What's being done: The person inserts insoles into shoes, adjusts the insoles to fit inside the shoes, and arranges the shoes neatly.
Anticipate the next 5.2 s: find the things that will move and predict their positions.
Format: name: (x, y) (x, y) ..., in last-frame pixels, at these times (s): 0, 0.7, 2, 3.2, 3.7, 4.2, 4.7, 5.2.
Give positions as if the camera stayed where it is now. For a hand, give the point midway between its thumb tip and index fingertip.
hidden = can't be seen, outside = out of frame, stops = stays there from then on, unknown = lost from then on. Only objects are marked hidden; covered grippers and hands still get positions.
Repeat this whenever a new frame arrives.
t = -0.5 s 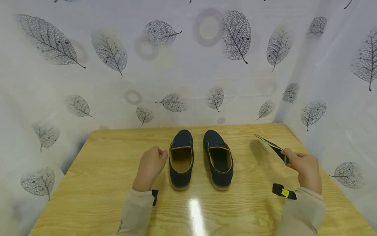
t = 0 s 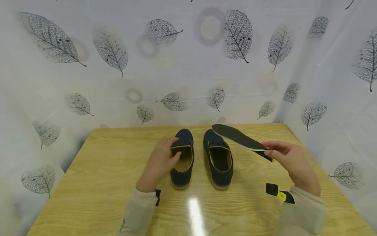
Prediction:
black insole: (243, 140) (220, 166) (211, 157) (198, 187) (192, 184) (184, 172) (181, 168) (181, 168)
left hand: (179, 147) (202, 161) (197, 158) (174, 147) stops
right hand: (263, 147) (244, 165) (200, 159) (193, 176) (186, 173) (179, 163) (174, 160) (174, 175)

